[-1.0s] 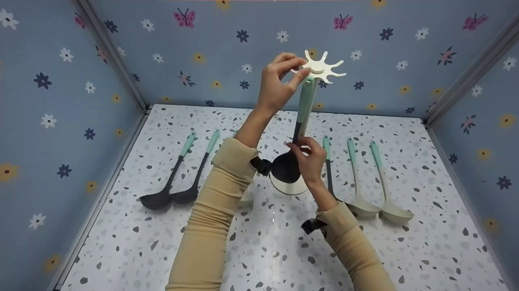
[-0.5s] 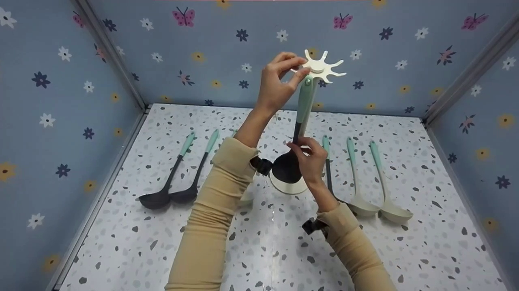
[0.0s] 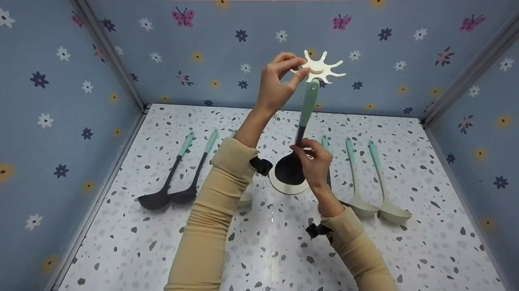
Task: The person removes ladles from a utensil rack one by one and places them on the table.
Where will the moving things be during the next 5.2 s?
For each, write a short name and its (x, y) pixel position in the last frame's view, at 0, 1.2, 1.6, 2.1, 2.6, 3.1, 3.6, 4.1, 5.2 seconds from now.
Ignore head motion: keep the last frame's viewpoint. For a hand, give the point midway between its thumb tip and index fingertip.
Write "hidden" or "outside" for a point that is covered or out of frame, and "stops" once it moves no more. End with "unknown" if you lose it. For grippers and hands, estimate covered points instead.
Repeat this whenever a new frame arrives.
black ladle with mint handle: (300, 135) (383, 134) (399, 137) (411, 150) (415, 163) (413, 171) (410, 176) (406, 179) hidden
right hand: (289, 141) (368, 141) (388, 144) (404, 156) (408, 170) (408, 180) (407, 186) (405, 186) unknown

